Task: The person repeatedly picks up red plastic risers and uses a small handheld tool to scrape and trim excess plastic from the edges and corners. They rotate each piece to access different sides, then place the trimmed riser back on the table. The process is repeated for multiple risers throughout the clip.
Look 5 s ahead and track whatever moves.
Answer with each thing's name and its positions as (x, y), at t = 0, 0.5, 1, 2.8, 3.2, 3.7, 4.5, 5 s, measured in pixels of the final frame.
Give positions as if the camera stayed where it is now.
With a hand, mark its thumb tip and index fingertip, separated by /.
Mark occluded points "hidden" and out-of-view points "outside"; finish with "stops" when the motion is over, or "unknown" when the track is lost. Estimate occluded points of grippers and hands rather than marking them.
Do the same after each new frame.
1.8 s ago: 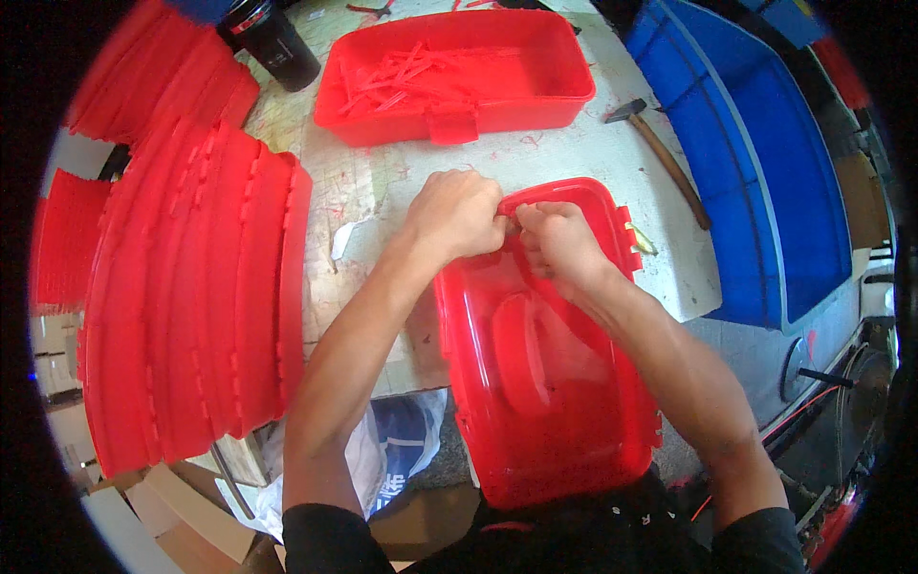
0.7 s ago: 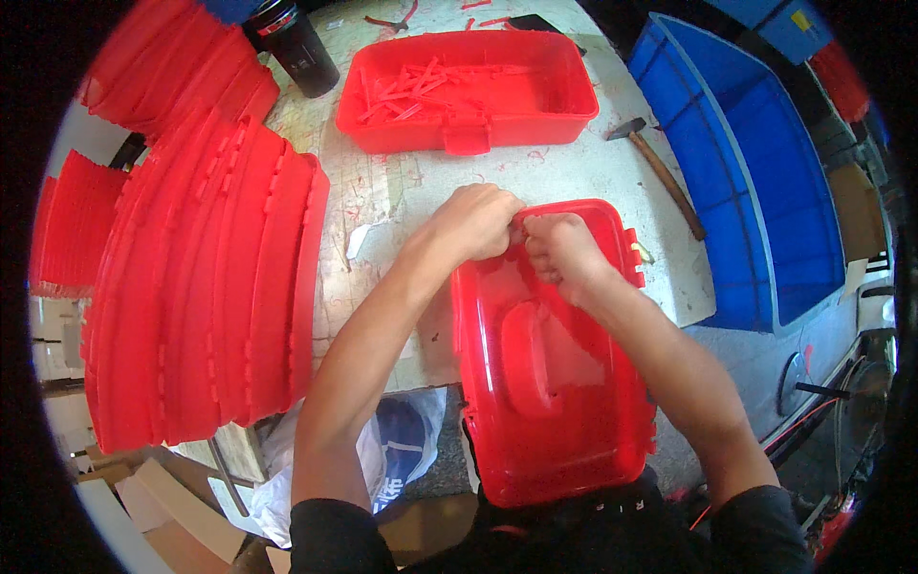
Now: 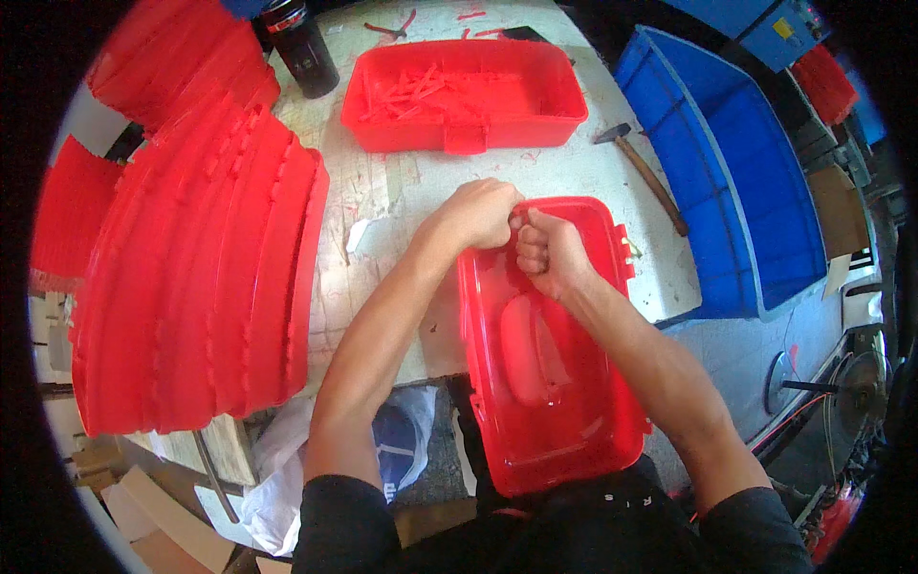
red plastic toolbox lid: (552, 347) (541, 342) (490, 313) (526, 341) (529, 334) (522, 339) (522, 343) (522, 333)
left hand: (492, 225)/(506, 221) (515, 225)/(507, 215) (366, 268)/(352, 275) (476, 222)/(483, 202) (492, 224)/(472, 214) (486, 224)/(470, 218) (478, 223)/(471, 217) (477, 215)/(469, 210)
right hand: (530, 211)/(524, 227) (551, 157)/(571, 155) (459, 108)/(467, 103) (502, 219)/(518, 224) (510, 217)/(526, 229) (522, 224)/(530, 224) (524, 219)/(528, 218) (519, 209)/(525, 210)

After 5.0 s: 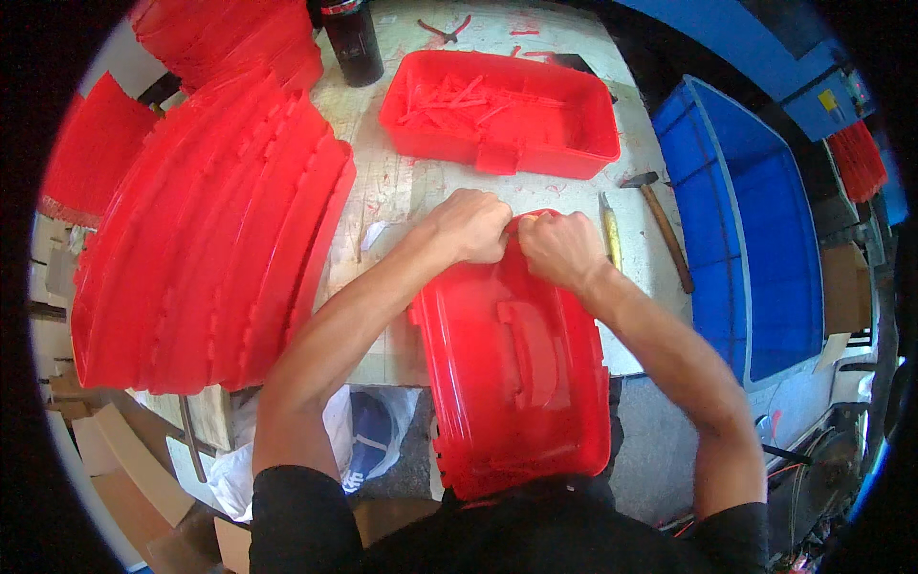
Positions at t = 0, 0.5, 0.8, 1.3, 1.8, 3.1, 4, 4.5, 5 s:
red plastic toolbox lid: (514, 359) (512, 359) (509, 365) (457, 358) (526, 346) (515, 332) (494, 335) (496, 332) (500, 328)
yellow utility knife: (611, 234) (611, 234) (611, 234) (611, 234) (674, 290) (615, 398) (644, 307) (644, 355) (659, 386)
left hand: (493, 238)/(486, 231) (495, 241)/(492, 236) (492, 245)/(492, 230) (414, 240)/(422, 215) (508, 293)/(519, 243) (579, 271)/(566, 248) (578, 264)/(567, 249) (578, 262)/(563, 246) (569, 270)/(561, 238)
right hand: (534, 240)/(540, 241) (535, 239)/(539, 237) (533, 242)/(541, 235) (522, 249)/(516, 228) (658, 290)/(653, 293) (611, 404)/(605, 415) (646, 310)/(654, 322) (647, 359)/(649, 367) (645, 396)/(655, 381)

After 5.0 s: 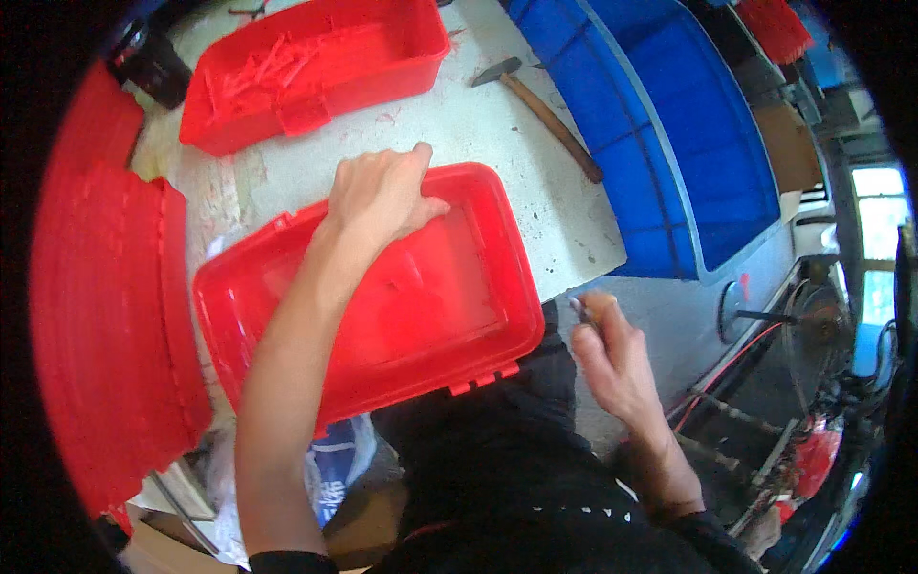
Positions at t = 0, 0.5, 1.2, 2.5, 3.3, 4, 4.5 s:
red plastic toolbox lid: (376, 298) (373, 287) (369, 337) (414, 299) (393, 324) (397, 322) (403, 307)
yellow utility knife: (584, 313) (591, 270) (593, 284) (548, 297) (551, 214) (584, 297) (547, 216)
left hand: (432, 203)/(411, 169) (423, 191)/(397, 176) (277, 409)/(297, 410) (469, 198)/(446, 178) (478, 189)/(455, 173) (465, 181)/(457, 158) (470, 196)/(446, 176)
right hand: (570, 327)/(580, 303) (565, 269)/(569, 274) (593, 298)/(585, 284) (548, 294)/(546, 318) (554, 214)/(566, 221) (587, 305)/(596, 309) (530, 216)/(545, 212)

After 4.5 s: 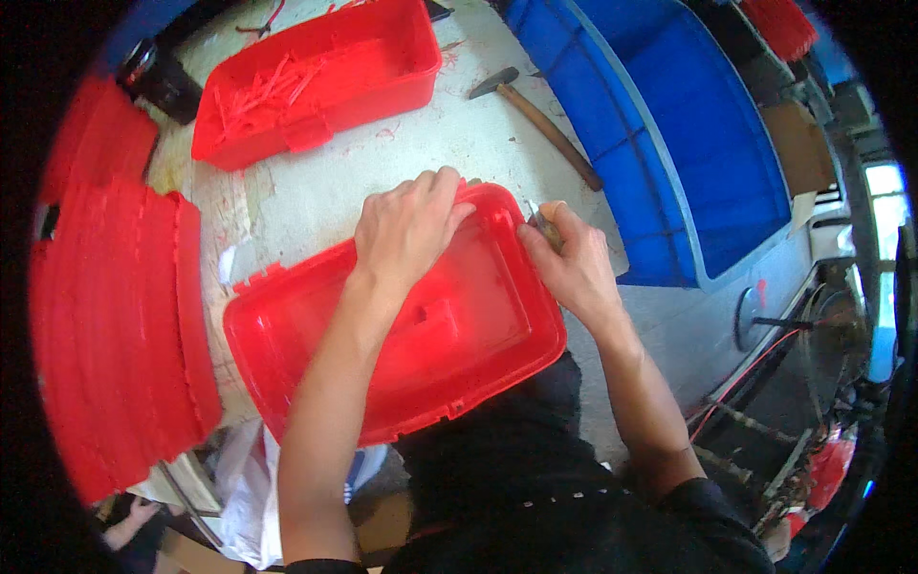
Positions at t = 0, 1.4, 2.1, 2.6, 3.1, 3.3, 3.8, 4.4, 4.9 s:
red plastic toolbox lid: (402, 316) (346, 369) (388, 348) (434, 345) (429, 333) (418, 330) (377, 331) (330, 260) (431, 266)
yellow utility knife: (542, 225) (521, 275) (535, 240) (557, 232) (555, 196) (546, 226) (598, 299) (569, 199) (569, 199)
small red plastic strip: (514, 255) (481, 266) (514, 264) hidden hidden hidden (497, 263) (482, 190) hidden
left hand: (467, 207)/(443, 189) (448, 221)/(428, 198) (470, 214)/(444, 200) (478, 205)/(457, 193) (476, 204)/(455, 192) (474, 209)/(452, 196) (405, 250)/(385, 209) (271, 254)/(303, 129) (370, 369)/(326, 326)
right hand: (525, 226)/(541, 222) (522, 277)/(519, 273) (546, 243)/(551, 245) (558, 231)/(572, 238) (534, 207)/(552, 192) (531, 233)/(544, 229) (577, 302)/(588, 297) (561, 255)/(572, 237) (592, 239)/(557, 228)

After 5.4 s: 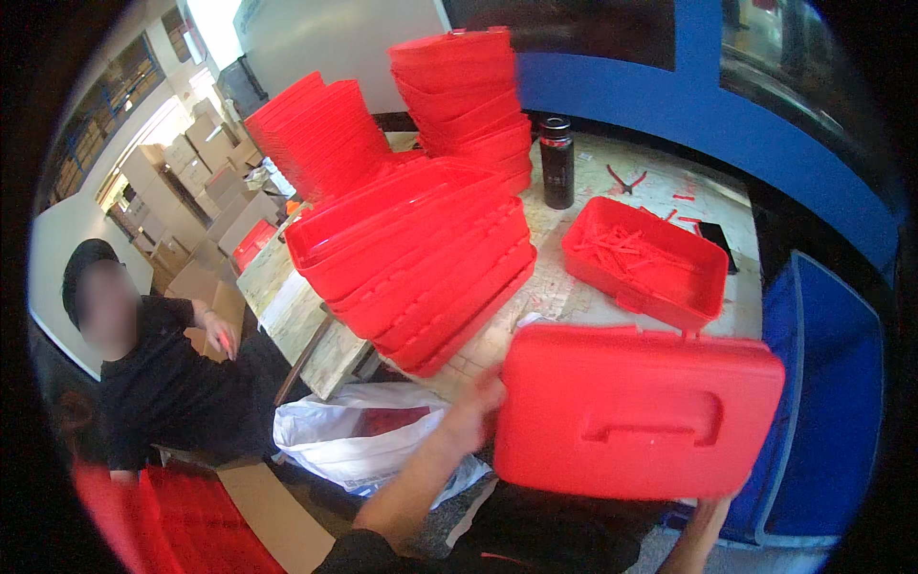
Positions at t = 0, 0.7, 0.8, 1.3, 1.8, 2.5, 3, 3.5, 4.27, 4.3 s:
red plastic toolbox lid: (638, 412) (594, 418) (594, 391) (388, 122) (390, 149) (394, 185) stops
red plastic toolbox lid: hidden hidden hidden (431, 253) (543, 257) (633, 413) (614, 389) (614, 389) (624, 397) (623, 396)
left hand: (503, 376)/(515, 359) (488, 413)/(513, 343) (470, 408)/(488, 308) (299, 170)/(289, 120) (386, 330)/(383, 245) (382, 428)/(380, 426) (338, 292)/(341, 284) (360, 426)/(362, 418) (632, 343)/(630, 326) (634, 354)/(632, 334)
right hand: (744, 451)/(734, 424) (799, 422)/(768, 417) (810, 381)/(797, 367) (670, 421)/(666, 424) (666, 474)/(723, 443) (670, 381)/(667, 387) (655, 440)/(655, 437) (546, 494)/(549, 488) (726, 445)/(727, 433) (723, 450)/(723, 439)

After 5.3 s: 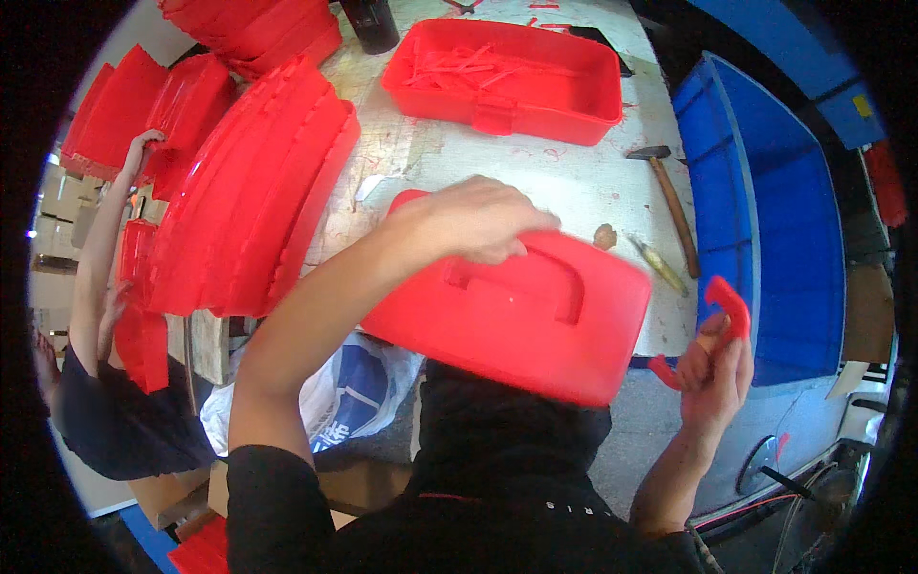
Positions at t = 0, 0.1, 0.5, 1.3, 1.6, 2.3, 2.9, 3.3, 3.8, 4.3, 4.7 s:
red plastic toolbox lid: (505, 301) (521, 315) (519, 317) (531, 326) (525, 323) (524, 326) (519, 314) (524, 314) (509, 320) (450, 358) (455, 309)
yellow utility knife: (658, 264) (658, 264) (658, 264) (658, 264) (658, 264) (658, 264) (658, 264) (658, 264) (674, 318) (602, 325) (704, 294)
red plastic carry handle: (717, 323) (677, 288) (587, 296) (547, 311) (528, 305) (584, 329) (551, 300) (544, 283) (541, 329) (408, 365) hidden
left hand: (514, 249)/(555, 223) (541, 262)/(571, 248) (461, 221)/(454, 222) (564, 189)/(538, 190) (568, 189)/(544, 190) (582, 206)/(552, 212) (564, 195)/(539, 198) (532, 192)/(509, 189) (592, 266)/(571, 255) (426, 292)/(425, 275) (389, 363)/(405, 288)
right hand: (727, 328)/(701, 316) (686, 292)/(658, 289) (590, 290)/(579, 305) (547, 314)/(543, 310) (525, 302)/(530, 299) (589, 327)/(591, 310) (542, 304)/(552, 269) (557, 280)/(576, 248) (668, 330)/(670, 325) (597, 334)/(588, 337) (725, 272)/(693, 234)

